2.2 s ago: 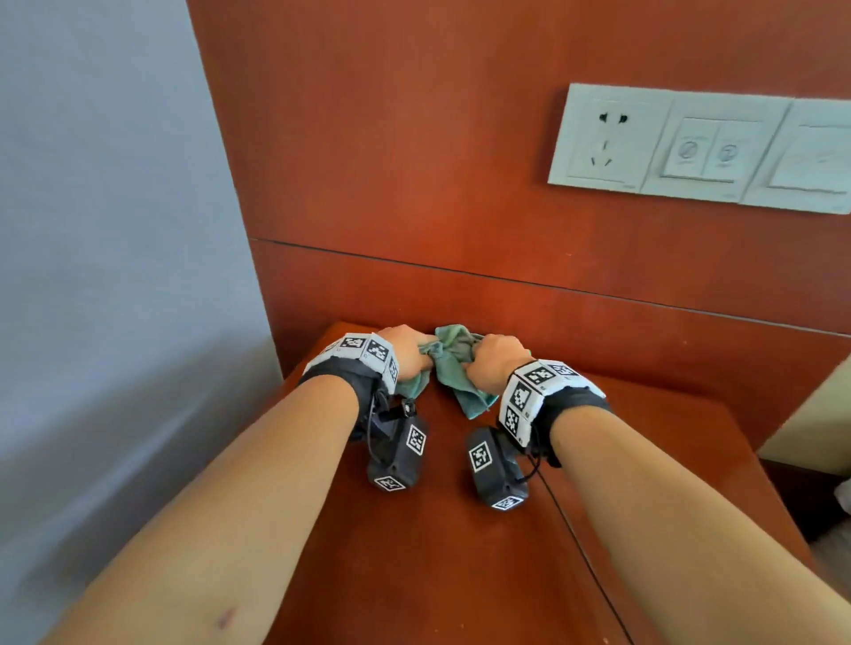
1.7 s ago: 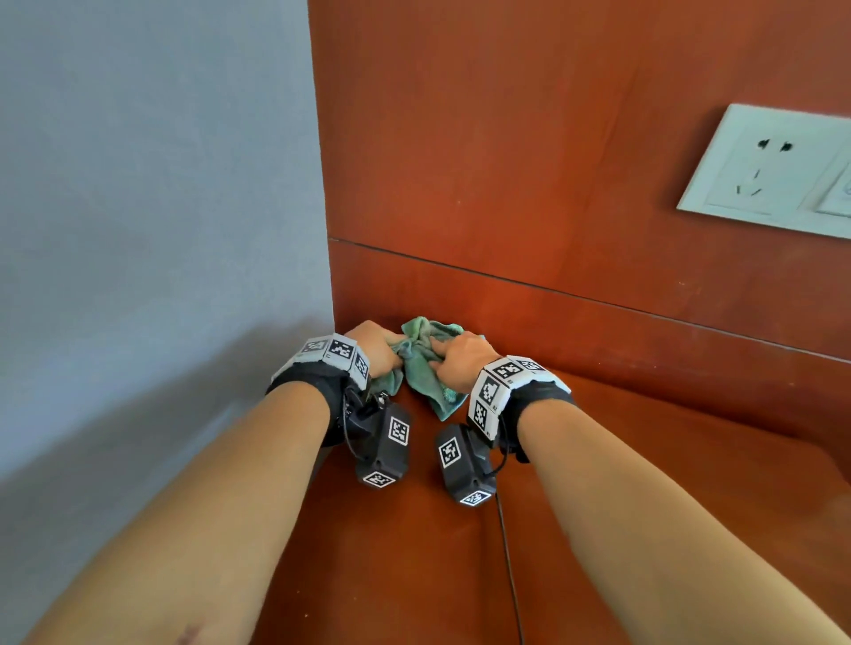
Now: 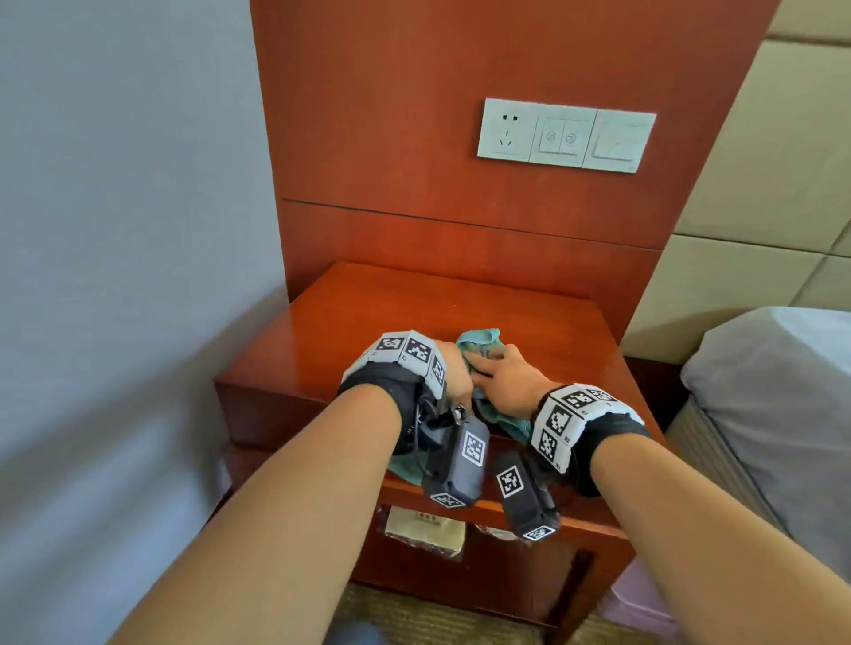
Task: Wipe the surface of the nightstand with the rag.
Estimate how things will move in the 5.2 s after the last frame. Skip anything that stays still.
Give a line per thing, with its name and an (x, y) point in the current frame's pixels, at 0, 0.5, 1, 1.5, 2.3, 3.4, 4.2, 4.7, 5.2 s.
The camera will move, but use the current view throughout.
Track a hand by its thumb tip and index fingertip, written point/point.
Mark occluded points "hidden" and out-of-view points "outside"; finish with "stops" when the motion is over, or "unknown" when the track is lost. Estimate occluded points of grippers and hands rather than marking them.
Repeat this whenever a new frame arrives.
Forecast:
green rag: (479, 362) (604, 394) (605, 348) (576, 311) (347, 275) (442, 353) (587, 362) (596, 356) (621, 407)
right hand: (474, 373)/(467, 356) (598, 397)/(594, 379) (606, 350)/(601, 339) (584, 302)/(585, 301) (360, 272)/(353, 266) (445, 351)/(445, 334) (586, 360)/(584, 347) (607, 351)/(608, 338) (624, 400)/(625, 391)

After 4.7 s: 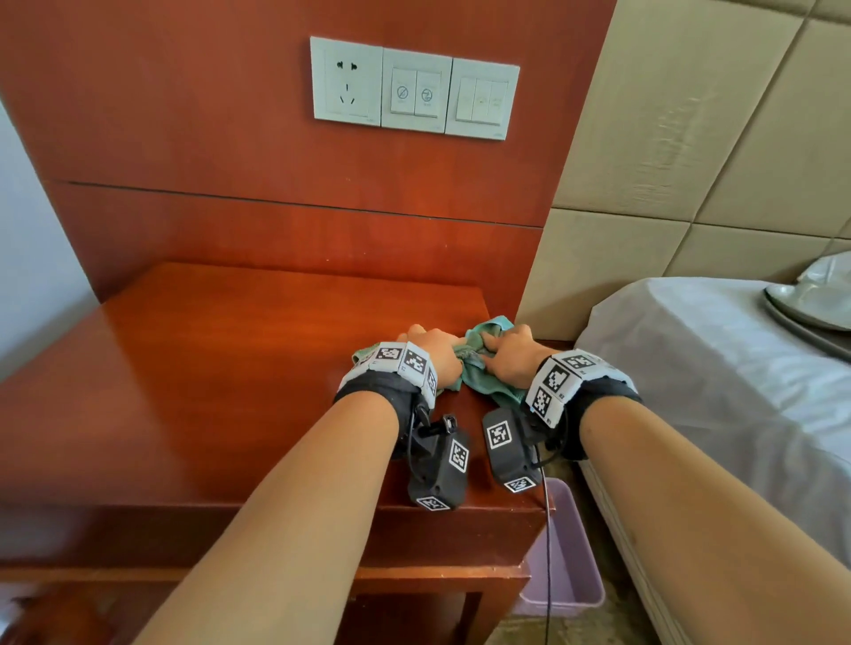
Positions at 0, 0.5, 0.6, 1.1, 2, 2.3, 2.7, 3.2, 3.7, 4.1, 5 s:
green rag: (475, 359) (498, 423) (502, 445) (495, 518) (236, 525) (141, 528) outside outside (83, 403) (13, 431) (147, 290)
left hand: (453, 361)/(465, 361) (469, 433)/(484, 428) (476, 452)/(491, 446) (448, 530)/(491, 474) (208, 503)/(205, 481) (119, 476)/(99, 470) outside outside (16, 411)/(38, 410) outside (132, 297)/(142, 294)
right hand: (487, 351)/(489, 334) (501, 413)/(506, 397) (505, 434)/(509, 417) (532, 529)/(525, 471) (256, 519)/(247, 460) (162, 507)/(147, 456) outside outside (60, 422)/(75, 359) outside (127, 303)/(150, 268)

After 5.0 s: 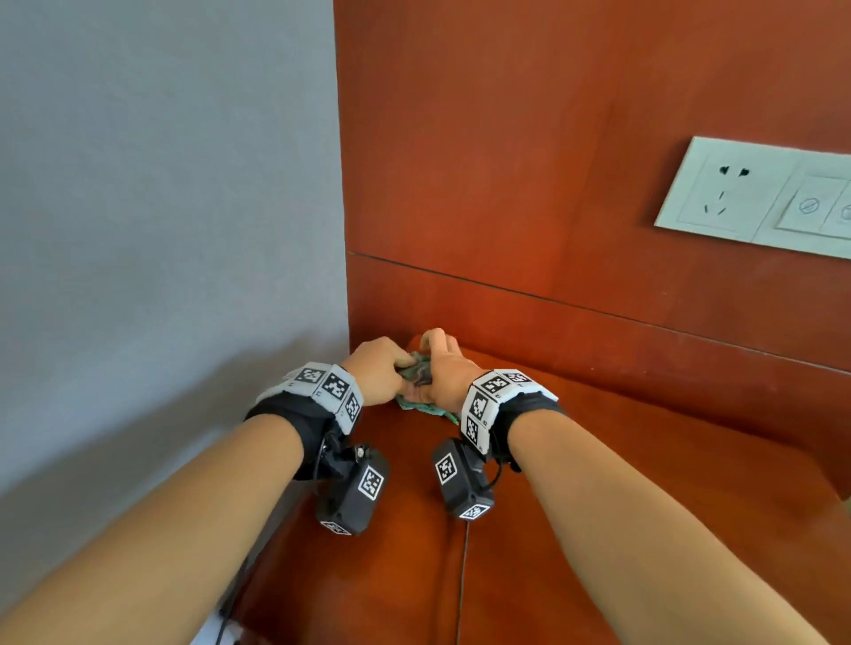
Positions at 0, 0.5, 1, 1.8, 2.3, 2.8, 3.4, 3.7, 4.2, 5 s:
green rag: (419, 380) (437, 353) (625, 407) outside outside outside outside (318, 588) (417, 555) outside
left hand: (409, 390)/(413, 383) (426, 337)/(431, 339) (611, 388)/(608, 387) (826, 514)/(805, 501) outside outside outside/(375, 629) (280, 585)/(307, 573) (389, 534)/(416, 516) outside
right hand: (402, 393)/(421, 353) (436, 349)/(438, 327) (624, 405)/(618, 380) outside outside outside outside/(389, 644) (290, 626)/(335, 555) (413, 587)/(426, 519) outside

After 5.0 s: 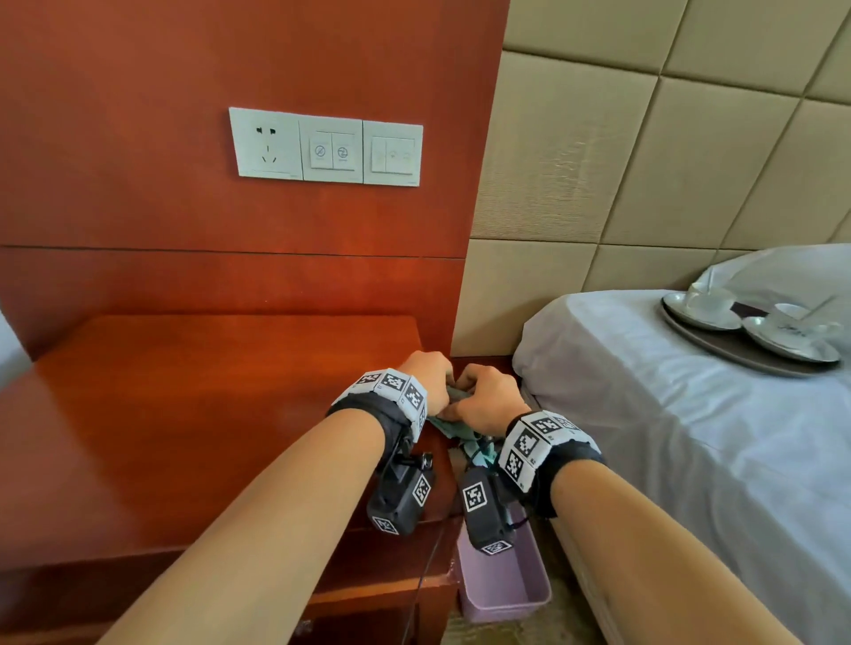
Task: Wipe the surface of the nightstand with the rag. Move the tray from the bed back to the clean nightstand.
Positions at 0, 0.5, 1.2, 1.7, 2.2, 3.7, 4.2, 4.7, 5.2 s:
green rag: (459, 412) (575, 411) (616, 350) (686, 338) (697, 356) (395, 353) (91, 415) (35, 440) (59, 445)
round dark tray with teacups: (745, 335) (745, 335) (745, 335) (745, 335) (738, 345) (428, 287) (174, 334) (124, 357) (156, 364)
left hand: (439, 395)/(449, 390) (570, 387)/(559, 382) (618, 323)/(630, 318) (694, 317)/(695, 325) (694, 330)/(694, 338) (386, 300)/(376, 316) (78, 360)/(75, 380) outside/(8, 406) (26, 409)/(36, 422)
right hand: (440, 414)/(456, 392) (563, 394)/(582, 388) (698, 331)/(686, 343) (756, 341)/(744, 359) (751, 363)/(741, 363) (460, 320)/(449, 326) (171, 367)/(153, 371) (96, 391)/(85, 401) (146, 404)/(152, 407)

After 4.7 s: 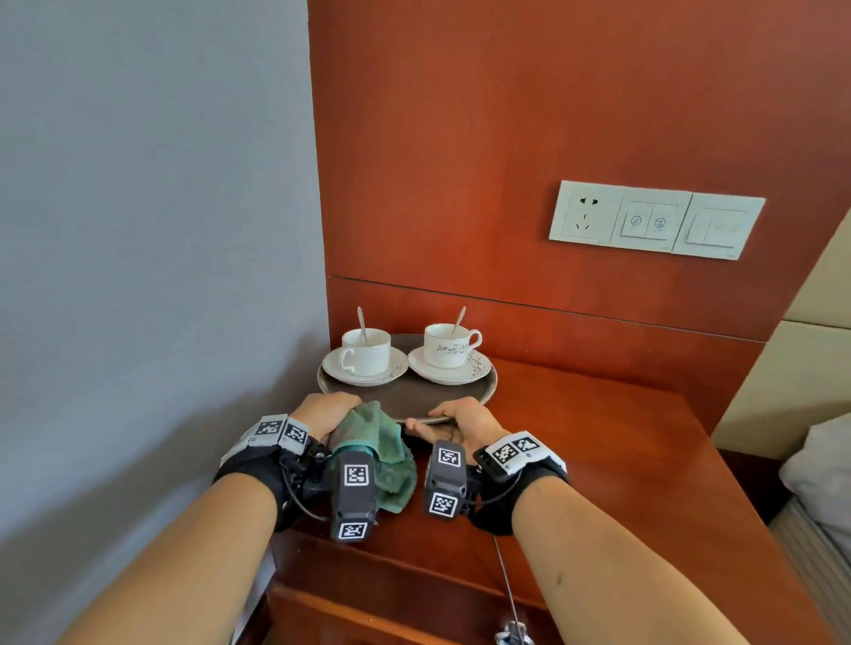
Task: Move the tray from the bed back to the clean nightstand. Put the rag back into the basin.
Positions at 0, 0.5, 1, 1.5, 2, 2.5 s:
green rag: (375, 446) (397, 457) (411, 442) (660, 483) outside outside
round dark tray with teacups: (407, 380) (424, 390) (421, 380) stops
left hand: (356, 401)/(358, 411) (380, 420)/(385, 432) (391, 401)/(387, 414) (665, 422)/(625, 437) outside outside
right hand: (429, 417)/(414, 422) (452, 435)/(450, 437) (478, 426)/(485, 448) (686, 488)/(662, 458) outside outside

